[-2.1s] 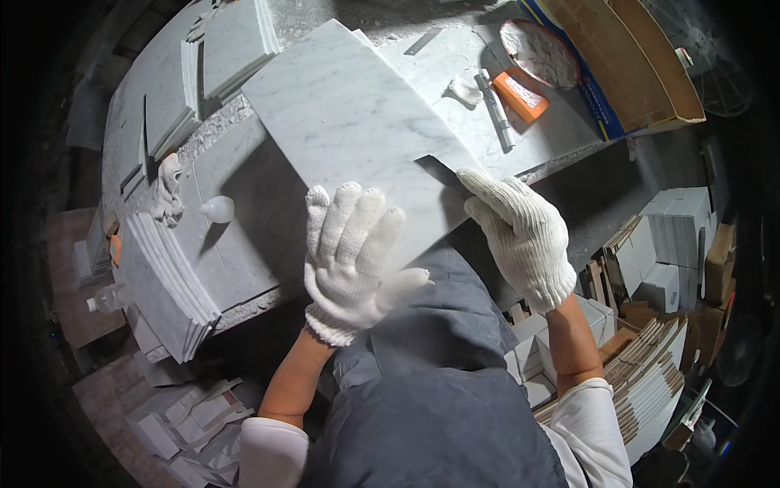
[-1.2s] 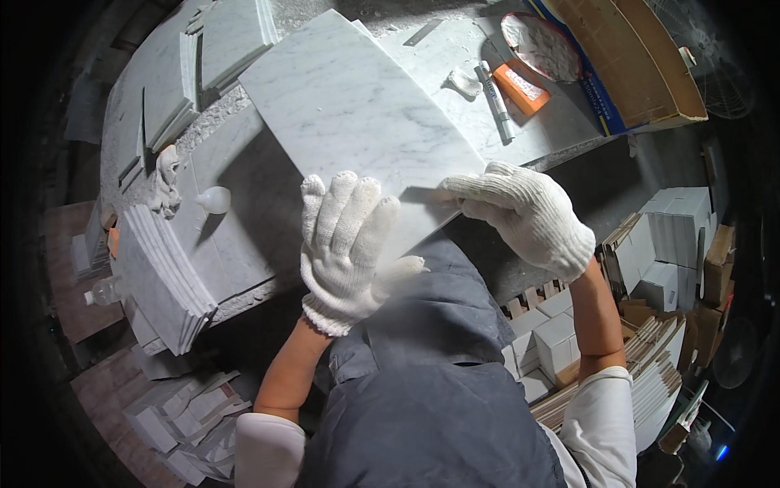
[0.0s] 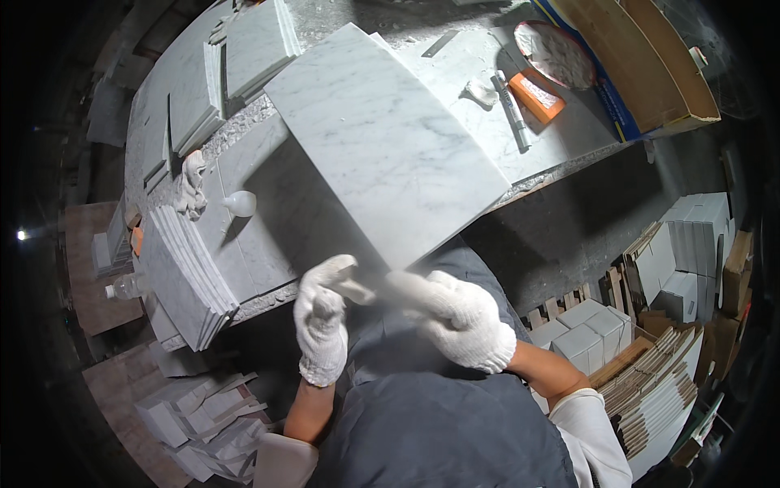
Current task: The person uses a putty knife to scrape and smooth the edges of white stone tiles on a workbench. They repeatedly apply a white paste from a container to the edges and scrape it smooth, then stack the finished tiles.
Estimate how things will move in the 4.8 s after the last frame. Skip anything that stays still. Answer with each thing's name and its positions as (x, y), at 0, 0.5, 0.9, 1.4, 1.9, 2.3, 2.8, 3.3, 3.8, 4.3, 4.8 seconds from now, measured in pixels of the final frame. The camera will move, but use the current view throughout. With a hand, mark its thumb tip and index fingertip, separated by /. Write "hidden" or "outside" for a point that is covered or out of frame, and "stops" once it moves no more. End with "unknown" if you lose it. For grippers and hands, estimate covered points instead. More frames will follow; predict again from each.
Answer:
thin metal scraper blade: (378, 290) (409, 274) (506, 227) (571, 193) (556, 201) (521, 228) (466, 268) (581, 93) (556, 78) (550, 76) (557, 97)
left hand: (330, 291)/(343, 259) (319, 277)/(319, 272) (420, 250)/(404, 180) (486, 385)/(500, 320) (444, 358)/(438, 348) (398, 315)/(405, 291) (425, 332)/(424, 326) (426, 310)/(394, 317) (432, 270)/(415, 235) (433, 267)/(417, 230) (435, 265)/(421, 238)
right hand: (421, 315)/(390, 280) (447, 294)/(415, 252) (539, 243)/(542, 210) (581, 225)/(584, 204) (559, 239)/(554, 220) (428, 329)/(404, 299) (496, 290)/(490, 251) (600, 111)/(598, 102) (570, 84)/(567, 81) (572, 86)/(567, 82) (584, 106)/(572, 103)

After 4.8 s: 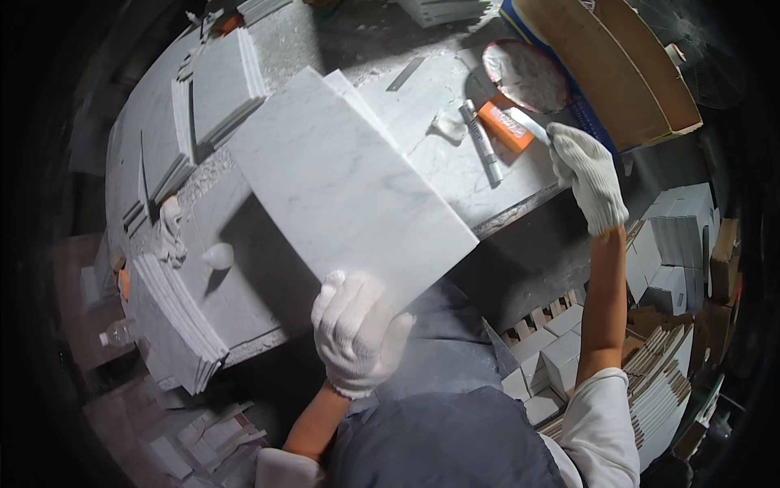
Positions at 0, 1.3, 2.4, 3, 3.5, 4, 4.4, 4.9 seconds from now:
thin metal scraper blade: (529, 126) (478, 250) (429, 237) (498, 215) (505, 224) stops
small translucent squeeze bottle: (218, 256) (218, 256) (222, 255) (349, 254) (382, 248) (385, 251) stops
left hand: (408, 318)/(392, 295) (273, 303)/(253, 294) (225, 254)/(211, 250) (328, 262)/(329, 235) (346, 256)/(373, 231) (348, 257)/(375, 235) stops
right hand: (557, 135)/(545, 130) (502, 272)/(491, 241) (459, 254)/(456, 237) (521, 238)/(512, 221) (527, 248)/(518, 231) (527, 249)/(517, 231) unknown

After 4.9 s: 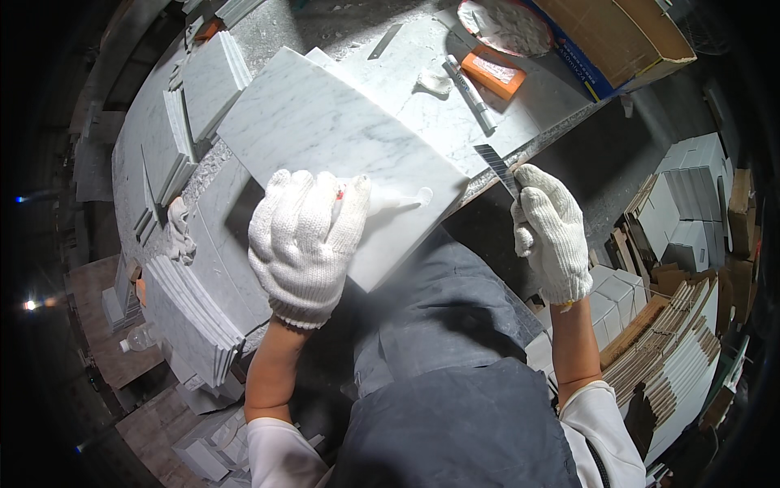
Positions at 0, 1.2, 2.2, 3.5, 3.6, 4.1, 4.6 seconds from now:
thin metal scraper blade: (497, 167) (524, 161) (567, 57) (516, 65) (514, 105) (467, 198) (479, 186)
small translucent squeeze bottle: (375, 201) (293, 221) (226, 248) stops
left hand: (340, 217)/(362, 188) (311, 222)/(277, 202) (234, 283)/(210, 287) (333, 240)/(332, 212) (333, 238)/(335, 210) (336, 220)/(339, 194) (353, 216)/(349, 191)
right hand: (525, 189)/(513, 174) (545, 184)/(531, 170) (570, 88)/(569, 75) (544, 77)/(534, 72) (544, 107)/(532, 103) (502, 216)/(493, 191) (521, 210)/(512, 182)

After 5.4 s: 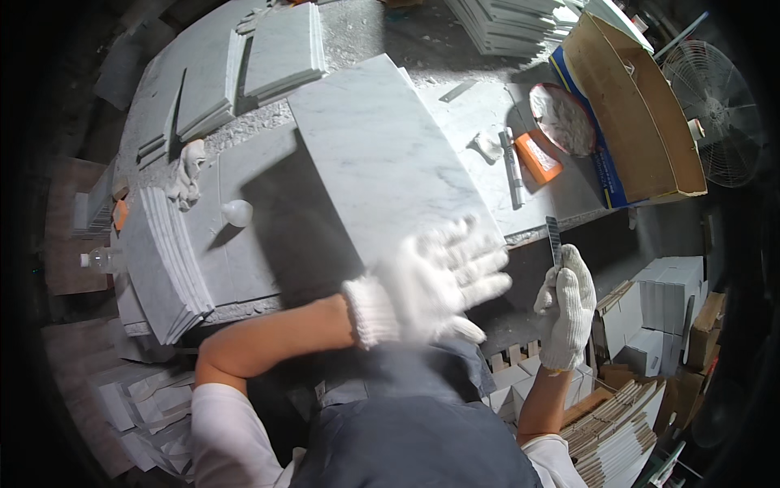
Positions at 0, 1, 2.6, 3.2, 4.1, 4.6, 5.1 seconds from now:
thin metal scraper blade: (553, 239) (532, 228) (455, 238) (448, 241) (417, 373) (502, 302) (541, 258)
left hand: (483, 328)/(514, 267) (422, 114)/(404, 65) (388, 198)/(383, 153) unknown
right hand: (567, 271)/(563, 249) (544, 264)/(550, 237) (481, 262)/(473, 235) (483, 264)/(472, 238) (457, 383)/(441, 357) (528, 325)/(513, 301) (476, 336)/(470, 289)

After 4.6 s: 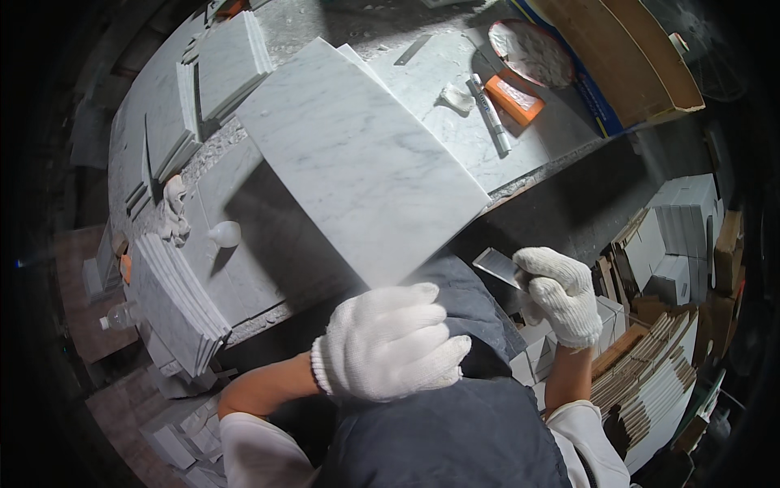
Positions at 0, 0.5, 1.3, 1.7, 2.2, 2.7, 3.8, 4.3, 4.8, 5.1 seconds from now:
thin metal scraper blade: (498, 267) (533, 211) (572, 135) (565, 83) (546, 63) (556, 77) stops
white paint marker: (490, 115) (490, 115) (490, 115) (490, 115) (490, 115) (480, 100) (502, 295) (578, 243) (533, 225) (531, 223)
left hand: (440, 362)/(449, 341) (457, 298)/(459, 271) (365, 137)/(352, 104) (494, 305)/(515, 233) (487, 369)/(493, 334) (498, 371)/(499, 340) (460, 342)/(442, 324) (444, 346)/(442, 343) (444, 339)/(428, 300) (444, 340)/(429, 299)
right hand: (533, 287)/(515, 261) (477, 308)/(457, 262) (588, 173)/(592, 141) (591, 99)/(588, 87) (558, 69)/(562, 53) (490, 132)/(496, 117) (467, 323)/(460, 297) (593, 243)/(548, 236) (476, 212)/(479, 195) (471, 216)/(480, 194)

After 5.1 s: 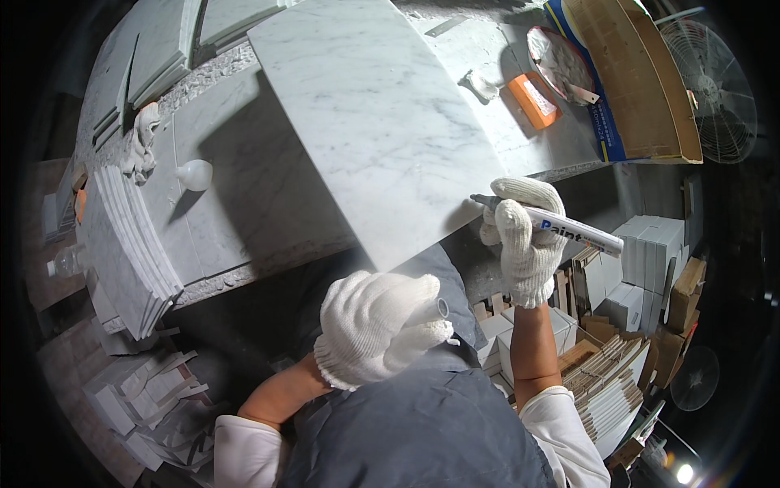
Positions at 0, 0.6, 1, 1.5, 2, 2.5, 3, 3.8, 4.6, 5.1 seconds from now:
white marble tile: (375, 123) (375, 123) (375, 123) (375, 123) (375, 123) (375, 123) (375, 123) (370, 119) (358, 126) (344, 127)
white paint marker: (552, 223) (573, 253) (550, 288) (543, 294) (594, 194) (475, 92) (469, 99) stops
left hand: (437, 329)/(430, 284) (437, 328)/(426, 285) (438, 329)/(425, 283) (454, 308)/(476, 271) (468, 269)/(471, 212) (353, 251)/(338, 212) (329, 228)/(292, 183) (322, 232)/(289, 191) (320, 214)/(282, 176) (282, 174)/(283, 162)
right hand: (493, 203)/(499, 184) (544, 240)/(522, 212) (499, 313)/(480, 271) (492, 309)/(478, 284) (547, 189)/(536, 182) (486, 135)/(501, 110) (455, 269)/(462, 203) (450, 266)/(455, 205) (526, 207)/(521, 178) (458, 269)/(455, 234)

